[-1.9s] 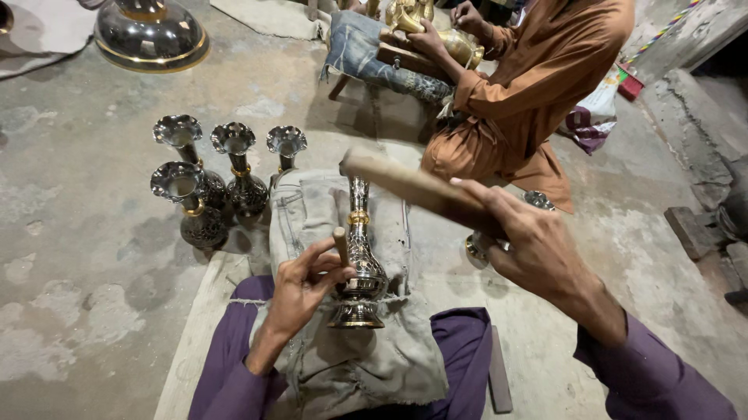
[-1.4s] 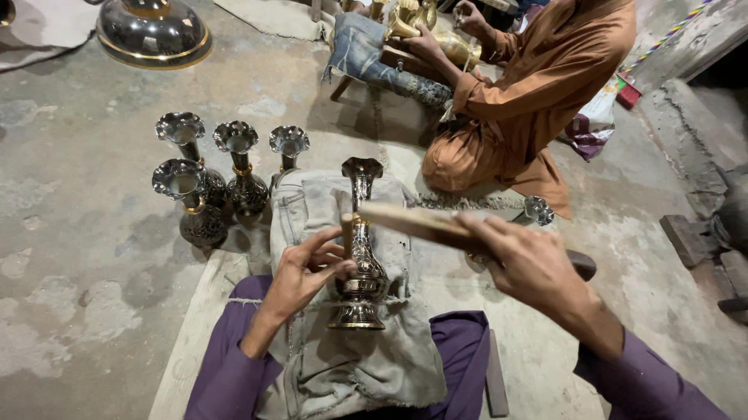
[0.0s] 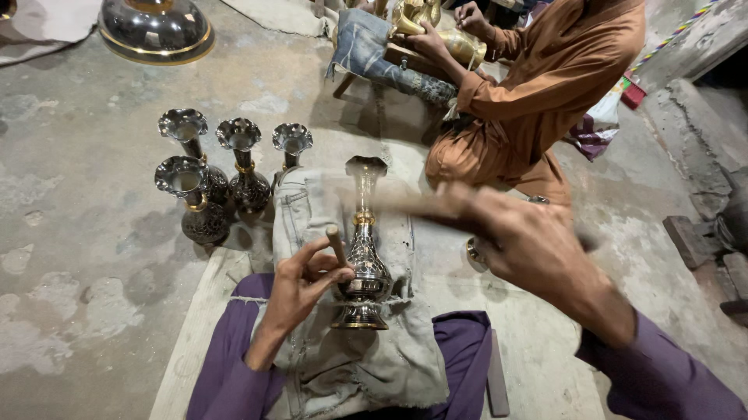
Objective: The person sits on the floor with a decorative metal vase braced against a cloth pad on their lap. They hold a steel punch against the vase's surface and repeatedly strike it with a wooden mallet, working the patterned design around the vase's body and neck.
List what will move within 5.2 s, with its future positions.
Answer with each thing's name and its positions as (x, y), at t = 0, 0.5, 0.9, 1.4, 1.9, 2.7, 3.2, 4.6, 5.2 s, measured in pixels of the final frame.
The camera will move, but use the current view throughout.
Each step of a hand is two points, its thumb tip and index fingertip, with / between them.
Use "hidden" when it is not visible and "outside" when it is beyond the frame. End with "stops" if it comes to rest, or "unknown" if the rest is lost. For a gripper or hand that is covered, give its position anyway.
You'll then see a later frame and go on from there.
wooden mallet stick: (450, 211) (450, 202) (453, 213) (425, 199) (401, 232) (355, 315) (394, 300) (462, 266) (483, 262)
steel punch: (338, 247) (343, 246) (338, 250) (324, 254) (296, 254) (307, 333) (309, 250) (394, 256) (388, 255)
left hand: (343, 271)/(341, 240) (342, 270)/(347, 234) (339, 272)/(342, 242) (330, 273)/(325, 243) (313, 273)/(303, 247) (303, 361)/(303, 322) (313, 275)/(308, 239) (382, 277)/(402, 244) (370, 273)/(391, 243)
right hand: (477, 236)/(445, 187) (488, 231)/(462, 182) (479, 232)/(438, 182) (466, 219)/(423, 176) (449, 252)/(425, 215) (378, 342)/(375, 302) (390, 324)/(395, 307) (485, 303)/(489, 262) (489, 296)/(495, 248)

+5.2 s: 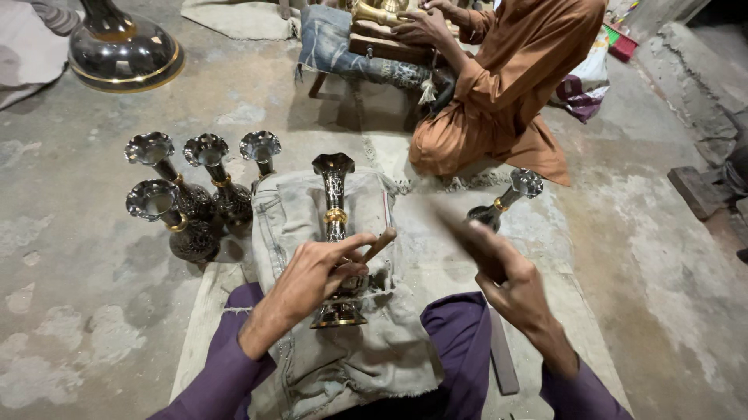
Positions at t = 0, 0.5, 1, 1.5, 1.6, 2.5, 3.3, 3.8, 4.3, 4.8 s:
wooden mallet stick: (471, 243) (457, 249) (458, 272) (465, 237) (475, 220) (460, 234) (457, 227) (455, 224) (457, 252) (448, 197)
steel punch: (374, 249) (370, 246) (372, 239) (373, 243) (372, 242) (357, 234) (360, 240) (349, 247) (355, 237) (349, 237)
left hand: (359, 269)/(375, 236) (357, 267)/(365, 234) (358, 263)/(371, 226) (355, 266)/(372, 230) (353, 267)/(370, 228) (348, 258)/(357, 222) (349, 265)/(359, 229) (345, 269)/(351, 235) (345, 261)/(353, 225) (344, 265)/(348, 226)
right hand: (482, 276)/(479, 228) (488, 274)/(471, 231) (478, 294)/(455, 251) (492, 264)/(486, 220) (487, 265)/(483, 220) (489, 263)/(474, 214) (482, 244)/(469, 204) (481, 234)/(459, 202) (484, 257)/(448, 227) (479, 233)/(470, 180)

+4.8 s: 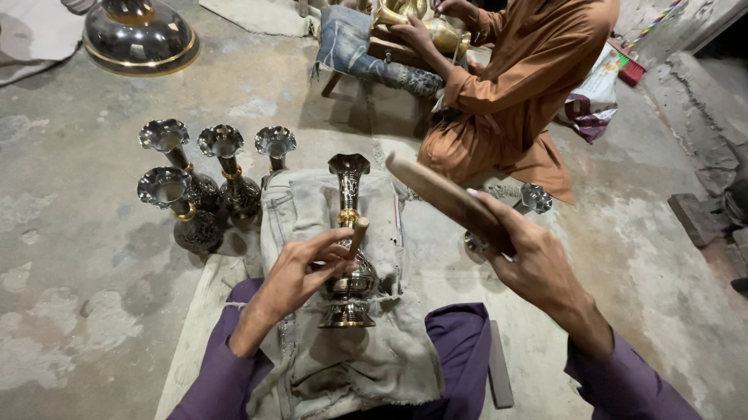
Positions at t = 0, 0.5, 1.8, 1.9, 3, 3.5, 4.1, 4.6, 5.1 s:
wooden mallet stick: (458, 207) (447, 192) (463, 217) (446, 203) (417, 191) (348, 323) (354, 305) (463, 294) (439, 257)
steel punch: (356, 239) (349, 246) (353, 245) (349, 245) (330, 252) (294, 300) (293, 324) (320, 237) (385, 243)
left hand: (349, 266)/(356, 227) (343, 270)/(347, 234) (342, 270)/(352, 232) (341, 270)/(348, 233) (332, 273)/(330, 243) (301, 335)/(293, 300) (292, 343)/(298, 305) (325, 264)/(318, 230) (376, 265)/(385, 234)
right hand: (486, 245)/(482, 191) (473, 233)/(468, 176) (490, 236)/(465, 193) (483, 232)/(466, 180) (468, 225)/(436, 168) (386, 335)/(380, 306) (381, 328)/(376, 298) (404, 319)/(419, 310) (440, 306)/(450, 278)

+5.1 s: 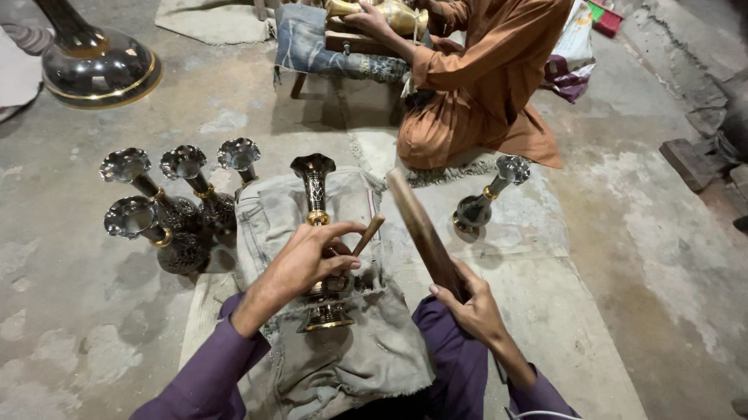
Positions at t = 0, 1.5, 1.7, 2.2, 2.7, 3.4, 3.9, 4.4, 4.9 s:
wooden mallet stick: (428, 243) (449, 240) (447, 242) (443, 269) (456, 243) (454, 235) (455, 243) (465, 210) (465, 221)
left hand: (360, 261)/(366, 229) (345, 274)/(360, 232) (348, 271)/(358, 235) (354, 261)/(361, 226) (356, 265)/(367, 228) (344, 267)/(354, 229) stops
right hand: (436, 291)/(442, 262) (474, 265)/(466, 218) (475, 267)/(465, 223) (455, 294)/(438, 252) (480, 275)/(473, 226) (479, 261)/(468, 213) (480, 269)/(463, 224) (476, 259)/(474, 214) (474, 248)/(457, 204)

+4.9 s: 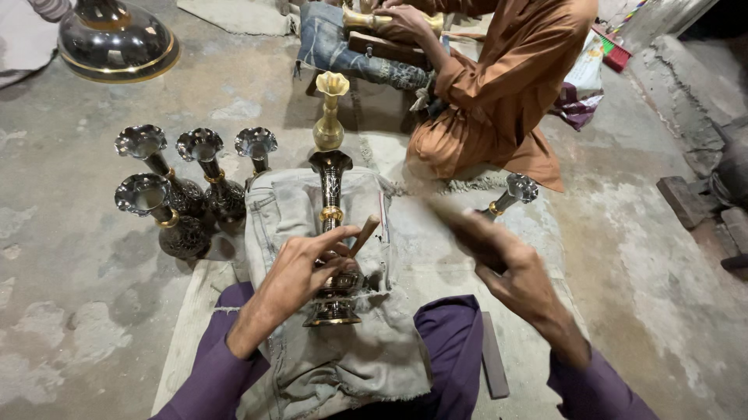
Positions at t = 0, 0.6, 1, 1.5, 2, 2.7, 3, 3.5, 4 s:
wooden mallet stick: (471, 233) (458, 241) (456, 249) (453, 229) (451, 228) (458, 254) (466, 189) (440, 191) (429, 194)
steel punch: (362, 237) (356, 242) (359, 234) (358, 238) (347, 240) (347, 229) (352, 235) (343, 235) (333, 243)
left hand: (347, 262)/(360, 228) (344, 263)/(354, 233) (347, 261)/(357, 225) (345, 266)/(356, 227) (342, 266)/(348, 232) (339, 256)/(343, 221) (341, 259)/(350, 223) (337, 262)/(340, 224) (331, 265)/(331, 233)
right hand: (477, 261)/(465, 215) (485, 260)/(469, 220) (479, 270)/(458, 231) (479, 250)/(464, 208) (475, 246)/(459, 205) (480, 267)/(449, 224) (481, 243)/(477, 190) (468, 236)/(450, 191) (462, 234)/(450, 187)

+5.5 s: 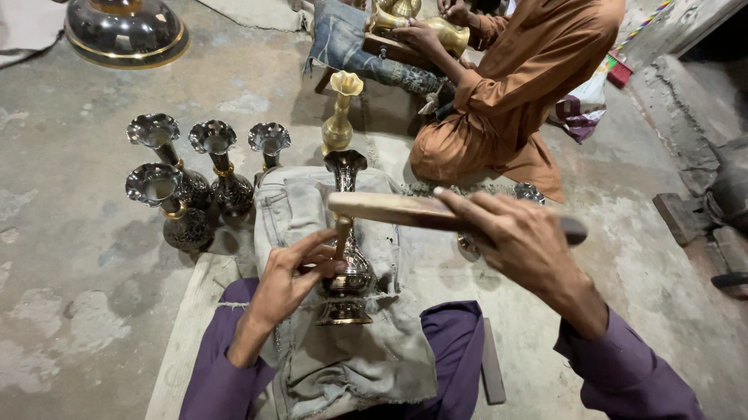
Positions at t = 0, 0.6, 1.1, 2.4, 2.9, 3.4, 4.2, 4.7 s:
wooden mallet stick: (444, 216) (427, 199) (371, 288) (454, 280) (423, 279) (448, 258) (471, 230) (454, 250)
steel punch: (341, 240) (325, 242) (249, 256) (357, 235) (380, 242) (382, 248) (371, 245) (369, 236)
left hand: (334, 264)/(339, 230) (328, 265)/(326, 233) (269, 274)/(249, 250) (354, 259)/(356, 217) (367, 263)/(382, 228) (366, 266)/(382, 234) (354, 269)/(371, 233) (357, 260)/(370, 228)
right hand: (463, 232)/(447, 191) (470, 223)/(438, 172) (385, 313)/(389, 287) (391, 314)/(404, 303) (424, 310)/(432, 271) (472, 298)/(476, 251) (487, 270)/(491, 225) (482, 284)/(473, 237)

